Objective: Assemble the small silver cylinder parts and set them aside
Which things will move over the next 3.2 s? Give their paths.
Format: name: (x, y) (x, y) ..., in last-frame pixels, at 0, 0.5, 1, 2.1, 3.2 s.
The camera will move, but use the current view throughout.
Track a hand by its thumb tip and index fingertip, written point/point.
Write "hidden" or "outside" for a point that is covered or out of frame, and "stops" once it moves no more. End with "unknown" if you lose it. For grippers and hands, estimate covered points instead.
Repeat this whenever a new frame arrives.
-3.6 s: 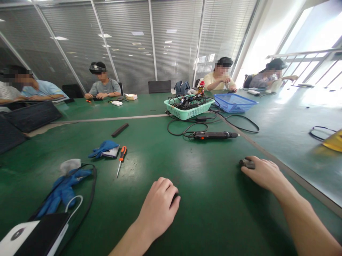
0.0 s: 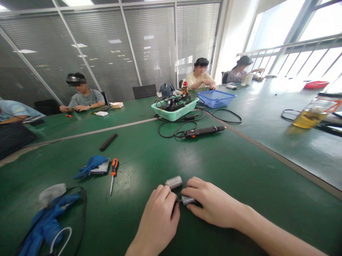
left hand: (173, 202)/(177, 208) (174, 203)/(177, 209) (174, 203)/(178, 208) (176, 206)/(179, 207) (177, 208)/(181, 208)
right hand: (190, 204)/(183, 201) (190, 205)/(182, 201) (191, 205)/(181, 201) (191, 208)/(179, 199) (191, 211)/(181, 202)

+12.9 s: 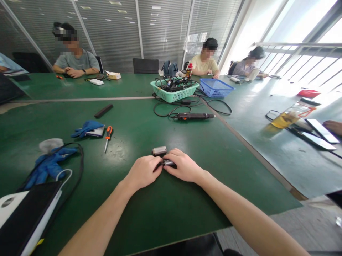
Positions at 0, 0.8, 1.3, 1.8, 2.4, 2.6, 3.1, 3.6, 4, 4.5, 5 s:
short silver cylinder motor: (168, 162) (168, 163) (168, 163) (169, 163) (169, 162) (169, 162) (170, 162) (170, 162) (170, 162) (183, 153) (220, 140)
right hand: (165, 167)/(163, 162) (166, 167)/(162, 162) (167, 166)/(163, 163) (167, 166)/(162, 162) (168, 166)/(164, 163) (168, 166)/(164, 162) (168, 165)/(164, 162) (169, 165)/(165, 161) (169, 166)/(165, 162) (185, 156)/(180, 154) (218, 139)/(217, 139)

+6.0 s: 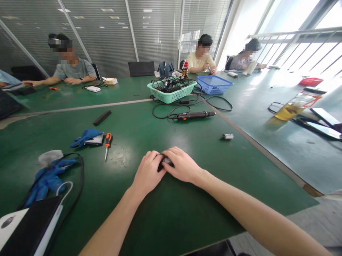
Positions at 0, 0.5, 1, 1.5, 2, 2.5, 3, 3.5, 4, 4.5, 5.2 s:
left hand: (163, 165)/(165, 160) (163, 167)/(163, 165) stops
right hand: (164, 164)/(161, 157) (166, 165)/(163, 162) stops

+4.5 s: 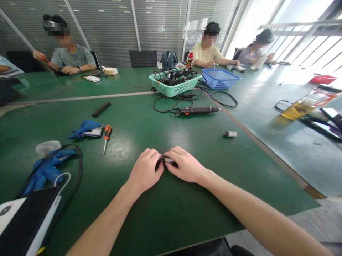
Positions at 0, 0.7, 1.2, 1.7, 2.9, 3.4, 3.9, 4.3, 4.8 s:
long silver cylinder motor: (170, 160) (169, 160) (169, 160) (170, 162) (219, 129) (189, 140) (157, 150) (163, 147) (163, 147)
short silver cylinder motor: (231, 134) (231, 134) (231, 134) (231, 134) hidden hidden hidden (166, 154) (174, 158)
left hand: (160, 162)/(162, 163) (160, 161)/(161, 162) (160, 161)/(161, 163) (162, 162)/(163, 164) (163, 161)/(163, 162) (159, 161)/(161, 162) (150, 158)/(154, 157) (152, 156)/(155, 154) (162, 163)/(165, 162)
right hand: (168, 163)/(162, 159) (167, 164)/(162, 159) (168, 165)/(162, 157) (168, 165)/(162, 159) (218, 131)/(214, 126) (186, 142)/(183, 139) (157, 156)/(151, 146) (172, 160)/(165, 153) (172, 162)/(170, 159)

